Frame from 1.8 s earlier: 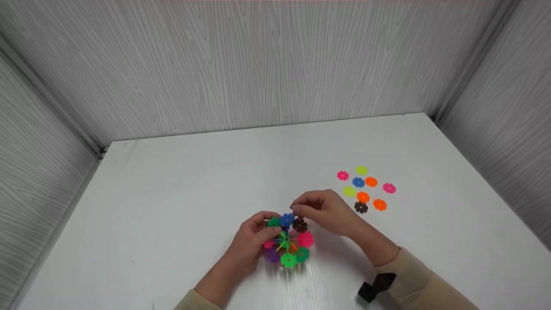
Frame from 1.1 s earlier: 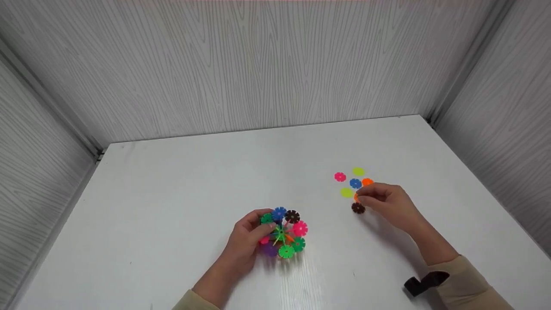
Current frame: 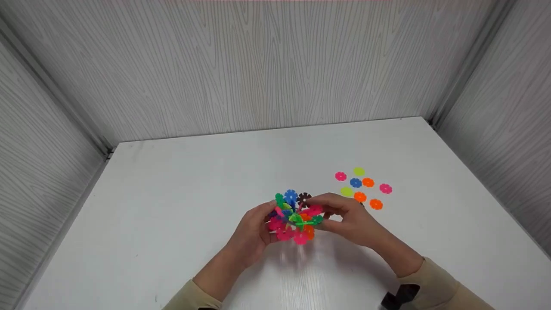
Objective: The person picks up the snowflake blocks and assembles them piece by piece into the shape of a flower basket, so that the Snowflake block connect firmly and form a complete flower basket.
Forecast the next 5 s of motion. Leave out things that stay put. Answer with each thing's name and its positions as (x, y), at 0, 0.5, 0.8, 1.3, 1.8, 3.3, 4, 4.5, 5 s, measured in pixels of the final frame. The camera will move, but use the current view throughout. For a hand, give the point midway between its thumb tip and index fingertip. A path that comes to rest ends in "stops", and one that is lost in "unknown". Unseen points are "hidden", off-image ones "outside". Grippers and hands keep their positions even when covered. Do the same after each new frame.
multicolored snowflake block basket: (294, 217) (298, 211) (288, 210) (263, 199) (247, 203) stops
blue snowflake block: (291, 196) (295, 193) (287, 191) (263, 181) (247, 185) stops
brown snowflake block: (358, 206) (358, 206) (358, 206) (358, 206) (358, 206) (358, 206) (358, 206) (359, 208) (345, 216)
left hand: (280, 199) (276, 206) (272, 204) (250, 195) (233, 200) (318, 182) (354, 199) (356, 199) (344, 212)
right hand: (307, 210) (308, 204) (298, 205) (271, 190) (255, 191) (370, 179) (374, 199) (372, 200) (368, 207)

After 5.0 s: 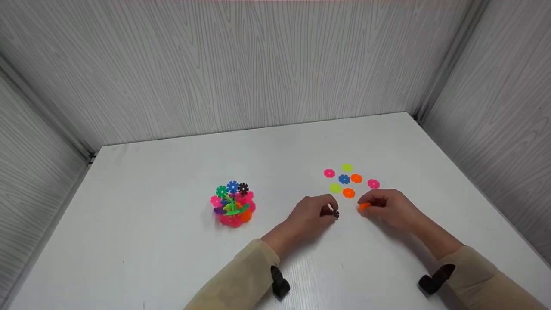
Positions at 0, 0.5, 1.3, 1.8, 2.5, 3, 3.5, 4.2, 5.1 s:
brown snowflake block: (334, 214) (298, 215) (284, 225) (284, 228) (280, 220) (279, 220) (280, 220) (281, 222) (282, 225)
orange snowflake block: (364, 207) (318, 208) (294, 220) (292, 224) (289, 214) (289, 213) (290, 216) stops
orange snowflake block: (349, 193) (349, 193) (349, 193) (349, 193) (349, 193) (346, 195) (305, 209) (300, 214) (296, 212)
left hand: (333, 209) (298, 211) (284, 221) (284, 224) (280, 216) stops
right hand: (356, 204) (315, 202) (291, 215) (290, 218) (345, 184) (339, 191) (302, 204) (298, 209) (302, 202)

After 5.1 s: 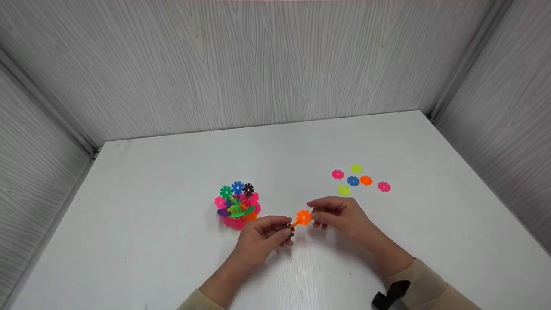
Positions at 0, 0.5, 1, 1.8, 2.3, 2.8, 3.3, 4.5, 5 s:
brown snowflake block: (288, 230) (286, 228) (285, 228) (286, 229) (285, 232) (288, 244) (287, 242) (278, 250) (281, 248)
orange snowflake block: (295, 224) (292, 221) (291, 221) (290, 222) (290, 224) (291, 233) (290, 232) (282, 240) (284, 238)
orange snowflake block: (303, 217) (299, 214) (297, 214) (297, 215) (296, 216) (294, 223) (294, 223) (288, 229) (288, 228)
yellow snowflake block: (344, 190) (344, 190) (342, 196) (332, 206) (309, 213) (304, 216) (305, 218) (296, 226) (300, 222)
right hand: (309, 205) (346, 182) (338, 189) (328, 199) (305, 208) (300, 212) (299, 214) (294, 222) (296, 216)

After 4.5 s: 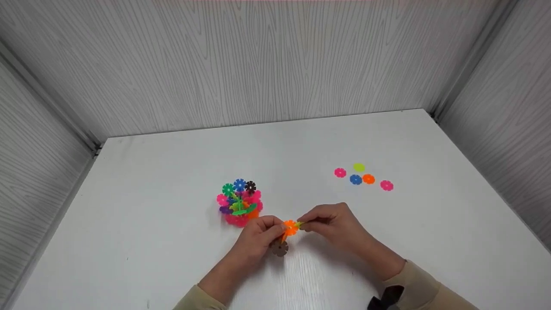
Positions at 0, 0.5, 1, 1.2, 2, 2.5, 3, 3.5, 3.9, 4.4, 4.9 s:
brown snowflake block: (280, 248) (283, 246) (280, 244) (281, 245) (280, 245) (280, 246) (281, 246) (280, 247) (280, 247) (279, 248) (288, 269)
orange snowflake block: (284, 238) (286, 236) (283, 233) (283, 233) (282, 234) (283, 235) (282, 235) (283, 235) (283, 236) (282, 237) (287, 257)
orange snowflake block: (290, 227) (291, 226) (288, 222) (288, 222) (288, 223) (287, 224) (287, 224) (287, 224) (287, 224) (287, 225) (286, 245)
yellow snowflake block: (299, 225) (302, 221) (298, 216) (298, 216) (298, 217) (298, 218) (297, 218) (297, 218) (297, 219) (297, 219) (293, 235)
pink snowflake block: (387, 185) (387, 185) (387, 185) (387, 185) (329, 202) (310, 213) (307, 212) (309, 209) (307, 213) (304, 216) (301, 226)
right hand: (296, 220) (298, 214) (369, 172) (383, 176) (327, 195) (306, 205) (304, 205) (306, 203) (304, 206) (302, 209) (300, 217)

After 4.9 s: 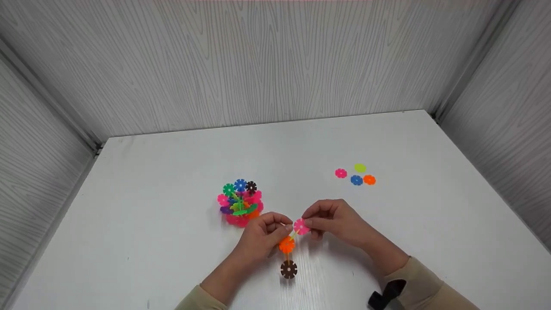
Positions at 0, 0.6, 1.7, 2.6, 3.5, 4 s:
brown snowflake block: (288, 270) (291, 271) (296, 266) (310, 263) (298, 274) (299, 271)
orange snowflake block: (288, 257) (287, 258) (290, 255) (301, 255) (292, 264) (292, 261)
pink snowflake block: (301, 226) (292, 226) (288, 222) (289, 224) stops
orange snowflake block: (369, 180) hidden (319, 203) (300, 214) (298, 221) (296, 220)
right hand: (301, 217) (357, 174) (314, 200) (298, 211) (296, 217) (351, 174)

